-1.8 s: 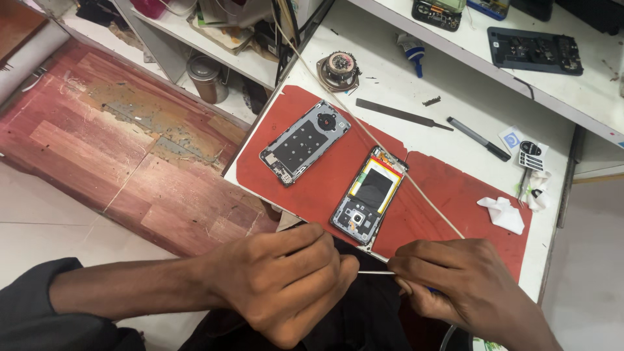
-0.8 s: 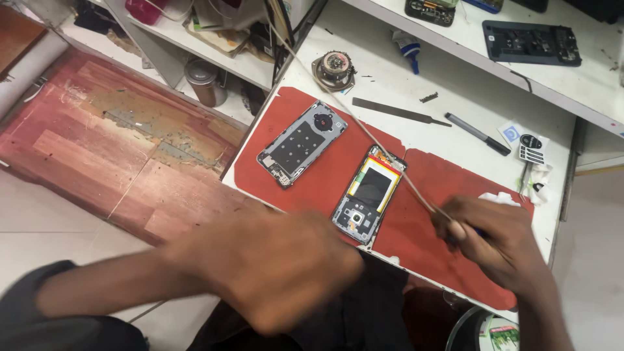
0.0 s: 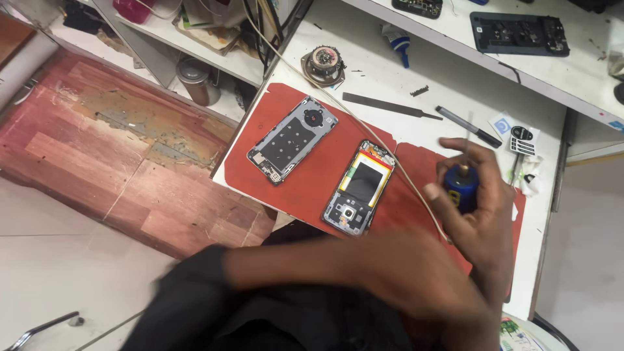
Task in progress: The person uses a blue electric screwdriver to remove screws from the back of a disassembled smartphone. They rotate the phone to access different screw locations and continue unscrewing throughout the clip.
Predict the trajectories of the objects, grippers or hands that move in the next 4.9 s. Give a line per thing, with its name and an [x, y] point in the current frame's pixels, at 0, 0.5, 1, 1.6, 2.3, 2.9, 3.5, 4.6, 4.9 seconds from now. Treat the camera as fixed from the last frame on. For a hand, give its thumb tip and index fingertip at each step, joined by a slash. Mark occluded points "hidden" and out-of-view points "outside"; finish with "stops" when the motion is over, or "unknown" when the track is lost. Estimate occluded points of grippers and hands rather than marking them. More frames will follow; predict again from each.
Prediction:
blue corded electric screwdriver: [461, 189] [433, 199] [371, 219] [371, 228] [487, 217] [477, 204] [479, 202] [585, 222] [575, 221]
opened smartphone with exposed battery: [360, 188] [360, 188] [359, 189] [358, 185] [352, 184] [353, 187] [354, 196] stops
left hand: [445, 305]/[459, 303] [343, 167]/[370, 137] [369, 150]/[364, 136] [370, 153]/[374, 138] [365, 149]/[373, 135] [363, 149]/[371, 135] [381, 170]/[377, 145] [378, 168]/[371, 156] [376, 167]/[369, 152]
right hand: [428, 181]/[446, 147] [386, 221]/[431, 163] [344, 250]/[357, 176] [345, 250]/[356, 181] [467, 230]/[492, 201] [447, 191]/[466, 186] [432, 185]/[467, 182] [608, 184]/[597, 208] [532, 183]/[575, 195]

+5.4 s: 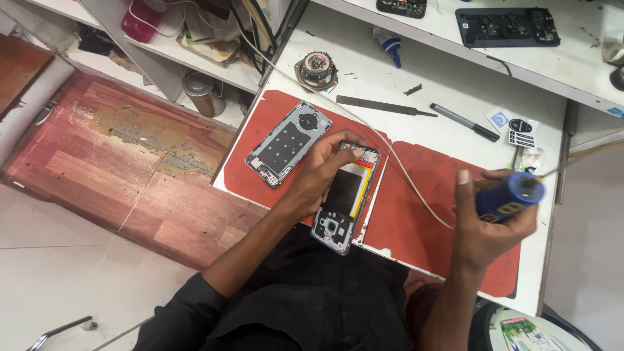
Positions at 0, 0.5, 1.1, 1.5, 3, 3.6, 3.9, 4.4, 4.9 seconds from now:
blue corded electric screwdriver: [505, 199] [391, 217] [380, 226] [381, 240] [377, 216] [367, 221] [364, 221] stops
opened smartphone with exposed battery: [345, 198] [346, 183] [332, 190] [305, 163] [295, 169] [271, 158] [266, 159] [270, 162] [270, 164]
left hand: [360, 155]/[363, 146] [352, 135]/[356, 122] [316, 111]/[353, 128] [279, 89]/[314, 105] [268, 102]/[301, 109] [209, 129]/[241, 119] [201, 142]/[239, 129] [204, 151]/[244, 137] [207, 153]/[246, 145]
right hand: [465, 176]/[488, 183] [362, 250]/[375, 214] [363, 251]/[370, 209] [373, 261]/[359, 210] [369, 232]/[372, 194] [355, 237]/[363, 196] [352, 237]/[361, 197] [350, 238]/[358, 198] [349, 237]/[356, 199]

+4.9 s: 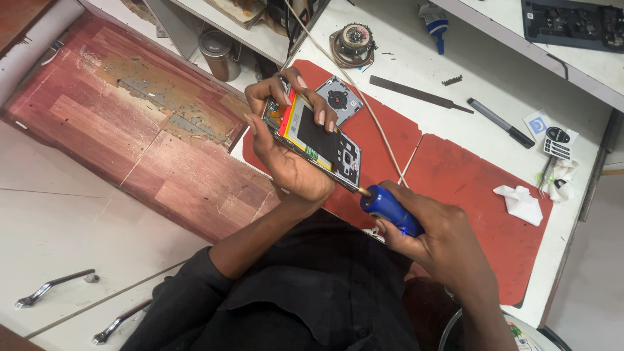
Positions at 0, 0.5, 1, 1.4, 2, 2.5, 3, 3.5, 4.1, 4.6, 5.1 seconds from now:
opened smartphone with exposed battery: [313, 137] [318, 142] [326, 148] [331, 150] [328, 149] [331, 154] [335, 155] [334, 152] [320, 137] [330, 144] [332, 149]
left hand: [248, 115]/[288, 112] [254, 120]/[289, 119] [266, 122]/[301, 123] [274, 121]/[308, 125] [265, 108]/[302, 114] [278, 104]/[315, 120] [281, 92]/[319, 104] [291, 86]/[326, 100] [269, 105]/[299, 103] [280, 110]/[314, 113] [278, 104]/[316, 112]

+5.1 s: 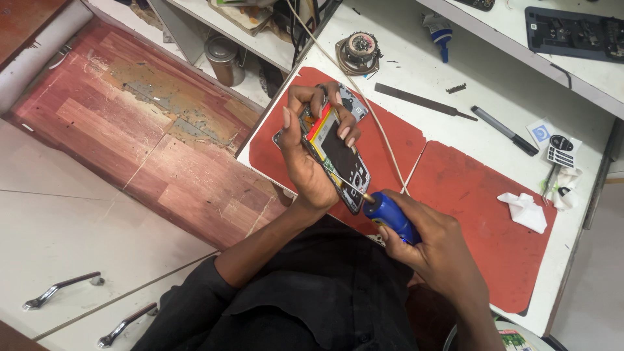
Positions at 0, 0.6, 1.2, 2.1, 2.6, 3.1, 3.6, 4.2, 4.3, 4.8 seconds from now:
blue corded electric screwdriver: [393, 217] [395, 215] [403, 214] [399, 216] [406, 211] [408, 219] [392, 218] [394, 217] [394, 217] [391, 222]
opened smartphone with exposed battery: [335, 155] [340, 163] [337, 182] [317, 191] stops
left hand: [283, 111]/[320, 119] [300, 112]/[331, 124] [337, 102]/[364, 131] [351, 122]/[366, 164] [344, 112]/[364, 162] [343, 108]/[369, 163] [345, 111]/[365, 166] [347, 114]/[364, 167] [347, 115]/[366, 166] [340, 111]/[367, 163]
right hand: [379, 232]/[387, 195] [381, 229]/[389, 190] [386, 228]/[395, 188] [383, 230]/[393, 195] [389, 223]/[401, 187] [389, 228]/[400, 195] [376, 230]/[387, 194] [379, 230]/[390, 194] [380, 228]/[392, 194] [376, 235]/[382, 198]

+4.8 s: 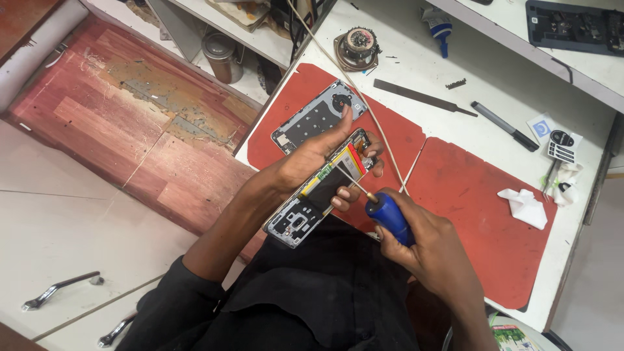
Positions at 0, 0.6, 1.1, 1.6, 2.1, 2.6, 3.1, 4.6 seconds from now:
blue corded electric screwdriver: [390, 218] [390, 220] [404, 215] [413, 211] [416, 211] [414, 208] [427, 197] [417, 195]
opened smartphone with exposed battery: [319, 188] [311, 188] [294, 194] [295, 197] [294, 199] [303, 207] [304, 207] [316, 208]
left hand: [339, 106]/[367, 158] [347, 118]/[361, 162] [352, 144]/[347, 186] [325, 178]/[364, 169] [353, 163]/[344, 205] [366, 179]/[351, 213] [365, 175]/[353, 207] [374, 173]/[363, 206]
right hand: [375, 231]/[382, 194] [375, 232]/[384, 194] [392, 227]/[397, 185] [401, 220]/[400, 179] [399, 226]/[403, 182] [403, 234]/[405, 187] [418, 215]/[421, 177] [411, 212]/[408, 172]

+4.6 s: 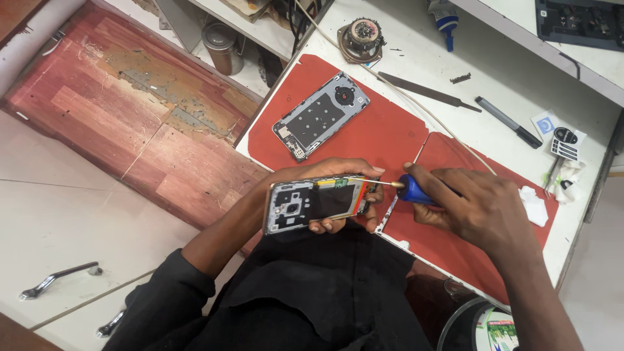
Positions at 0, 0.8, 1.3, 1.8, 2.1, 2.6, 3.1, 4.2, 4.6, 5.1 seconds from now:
blue corded electric screwdriver: [422, 192] [433, 192] [436, 190] [417, 196] [420, 200] [427, 199] [421, 204] [421, 201] [429, 205] [421, 205]
opened smartphone with exposed battery: [320, 203] [324, 200] [325, 194] [334, 197] [334, 201] [336, 199] [333, 195] stops
left hand: [380, 169]/[367, 202] [380, 159]/[370, 198] [369, 163]/[383, 163] [380, 157]/[396, 159] [383, 166]/[397, 171] [383, 166]/[395, 170] [375, 170]/[389, 169] [379, 163]/[391, 163] [378, 155]/[392, 153] [375, 155]/[395, 153]
right hand: [415, 209]/[414, 169] [422, 206]/[425, 167] [421, 204]/[432, 155] [403, 211]/[416, 164] [408, 211]/[418, 169] [413, 208]/[422, 169] [404, 218]/[412, 177] [406, 211]/[417, 172] [410, 214]/[422, 169] [406, 214]/[416, 171]

